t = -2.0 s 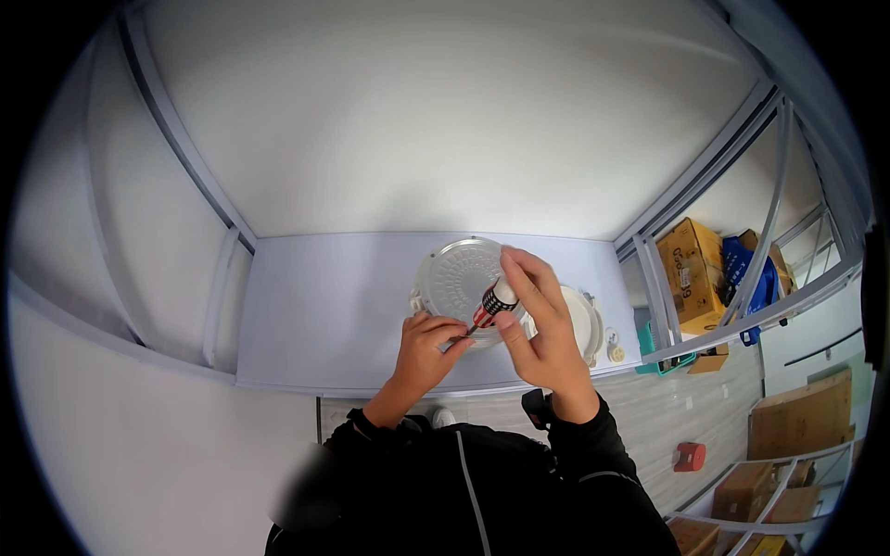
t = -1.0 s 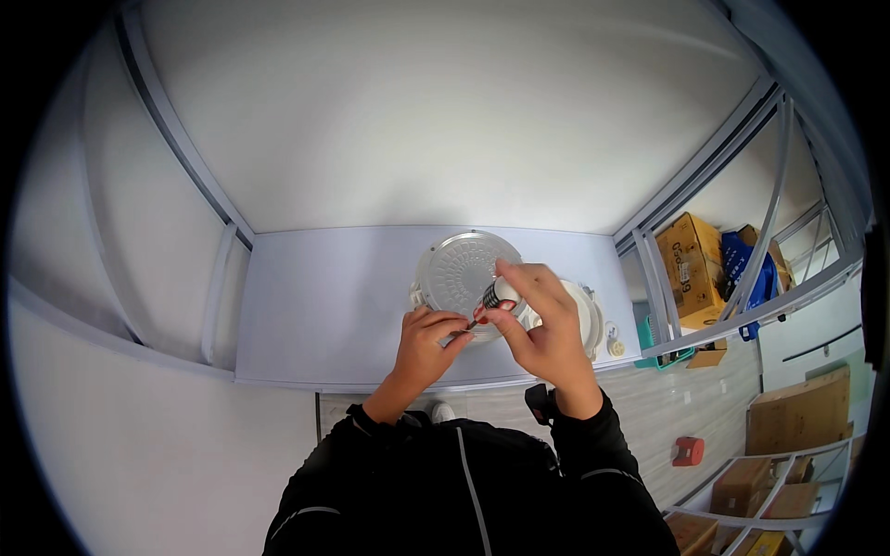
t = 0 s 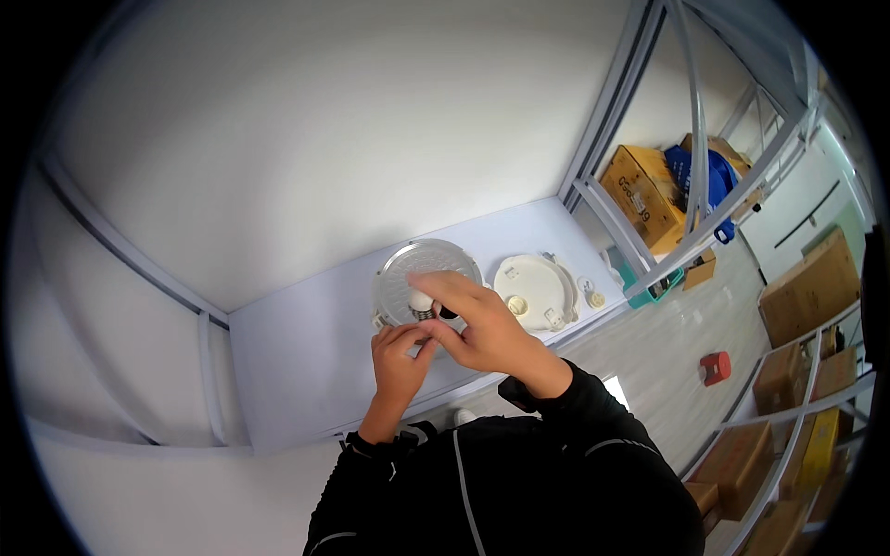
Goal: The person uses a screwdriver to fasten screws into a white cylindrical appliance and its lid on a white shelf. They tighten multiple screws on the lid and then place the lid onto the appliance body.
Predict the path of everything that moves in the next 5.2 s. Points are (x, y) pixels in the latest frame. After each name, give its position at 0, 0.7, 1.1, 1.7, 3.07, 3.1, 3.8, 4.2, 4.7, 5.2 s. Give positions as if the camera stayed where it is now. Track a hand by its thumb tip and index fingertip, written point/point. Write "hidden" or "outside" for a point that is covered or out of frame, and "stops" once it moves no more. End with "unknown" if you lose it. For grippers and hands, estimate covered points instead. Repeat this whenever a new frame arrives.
screwdriver with stars-and-stripes handle: (423, 309) (495, 312) (528, 340) (544, 346) hidden hidden hidden hidden (596, 323) (586, 347)
round white lid: (530, 291) (530, 291) (530, 291) (530, 291) (526, 295) (526, 298) (515, 315) (518, 328) (510, 320) (512, 346)
curved white plastic handle: (569, 285) (569, 285) (569, 285) (569, 285) (569, 285) (569, 285) (567, 270) (554, 279) (583, 295) (595, 338)
left hand: (433, 341)/(427, 334) (437, 343)/(425, 334) (397, 338)/(389, 332) (468, 368)/(468, 361) (530, 351)/(528, 348) (528, 352)/(526, 349) (514, 361)/(519, 349) (512, 373)/(517, 366) (501, 365)/(485, 354) (501, 395)/(482, 376)
right hand: (418, 330)/(412, 280) (475, 316)/(497, 271) (509, 339)/(518, 307) (525, 327)/(529, 316) (565, 319)/(566, 301) (563, 318)/(564, 301) (558, 298)/(557, 278) (553, 295)/(552, 287) (577, 304)/(572, 292) (580, 353)/(581, 332)

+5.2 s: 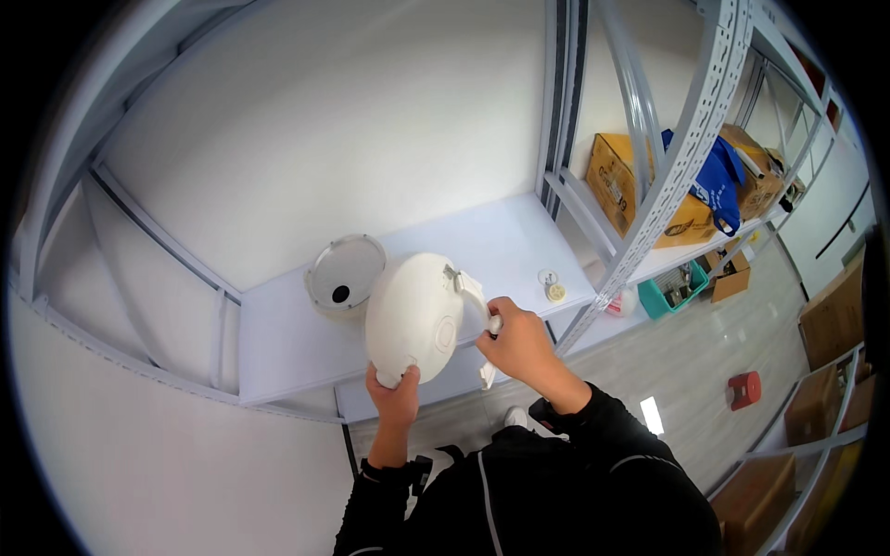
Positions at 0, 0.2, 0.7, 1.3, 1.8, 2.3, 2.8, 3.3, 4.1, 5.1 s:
screwdriver with stars-and-stripes handle: (495, 328) (488, 341) (466, 372) (470, 399) (470, 398) (471, 402) (479, 399) (488, 418) (468, 402) (498, 381)
round white lid: (414, 318) (419, 337) (413, 366) (397, 373) (399, 380) (406, 380) (424, 373) (405, 378) (403, 386) (449, 346)
curved white plastic handle: (481, 313) (475, 331) (453, 363) (440, 385) (441, 389) (445, 385) (451, 383) (413, 411) (426, 419) (471, 390)
left hand: (411, 366)/(395, 346) (420, 387)/(412, 372) (417, 416)/(407, 399) (404, 427)/(399, 421) (407, 434)/(398, 433) (414, 438)/(407, 426) (437, 435)/(421, 412) (408, 418)/(375, 384) (428, 426)/(421, 417) (446, 395)/(397, 353)
right hand: (485, 333)/(491, 312) (476, 347)/(483, 323) (448, 372)/(461, 311) (436, 385)/(449, 319) (436, 393)/(447, 326) (439, 390)/(459, 326) (453, 361)/(471, 321) (439, 382)/(447, 362) (445, 414)/(442, 391) (480, 390)/(487, 376)

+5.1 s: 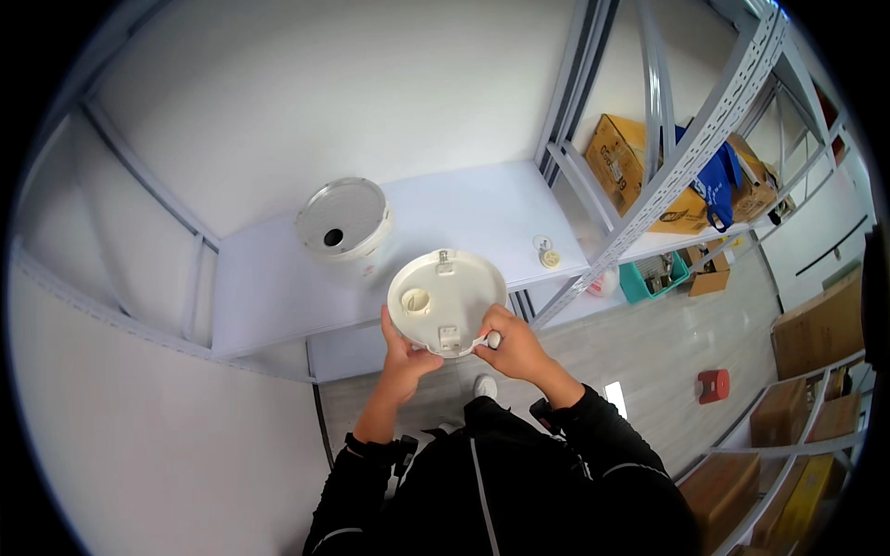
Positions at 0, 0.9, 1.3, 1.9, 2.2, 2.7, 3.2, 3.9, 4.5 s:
screwdriver with stars-and-stripes handle: (494, 341) hidden hidden hidden hidden hidden hidden hidden (502, 269)
round white lid: (446, 300) (458, 249) (469, 254) (474, 248) (476, 247) (477, 247) (478, 244) stops
left hand: (439, 353)/(386, 307) (461, 289)/(410, 261) (471, 295)/(423, 264) (480, 290)/(428, 261) (481, 290)/(429, 261) (482, 288)/(432, 260) (483, 286)/(433, 258) stops
right hand: (474, 349)/(483, 335) (547, 257)/(548, 252) (544, 259)/(544, 255) (536, 252)/(539, 254) (535, 253)/(538, 254) (552, 252)/(551, 250) (546, 256)/(546, 254) (544, 251)/(542, 250) (494, 273)/(492, 269)

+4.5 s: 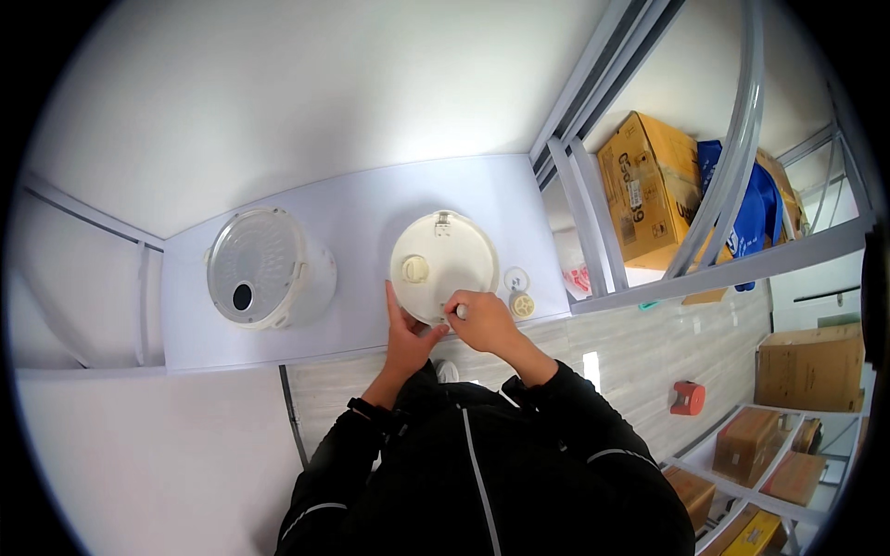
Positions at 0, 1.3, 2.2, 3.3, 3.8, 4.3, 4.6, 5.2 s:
screwdriver with stars-and-stripes handle: (462, 313) (468, 302) (466, 305) (505, 297) (501, 326) stops
left hand: (444, 327)/(388, 283) (449, 328)/(396, 283) (442, 313)/(395, 280) (439, 306)/(389, 280) stops
right hand: (451, 316)/(450, 311) (451, 307)/(453, 303) (450, 305)/(450, 302) (504, 301)/(519, 260) (502, 339)/(528, 324) stops

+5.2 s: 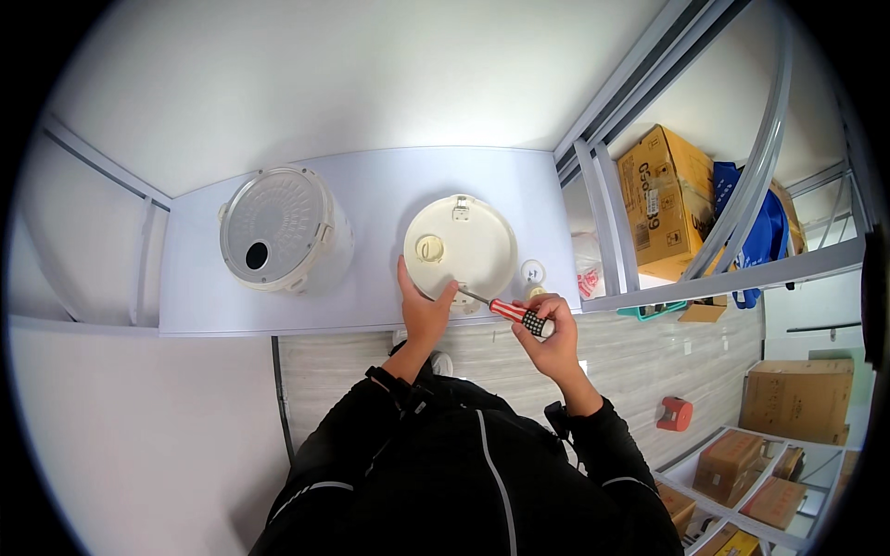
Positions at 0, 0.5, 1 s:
screwdriver with stars-and-stripes handle: (515, 314) (515, 311) (520, 294)
right hand: (515, 326)/(538, 314) (516, 324)/(538, 311) (528, 303)/(542, 287)

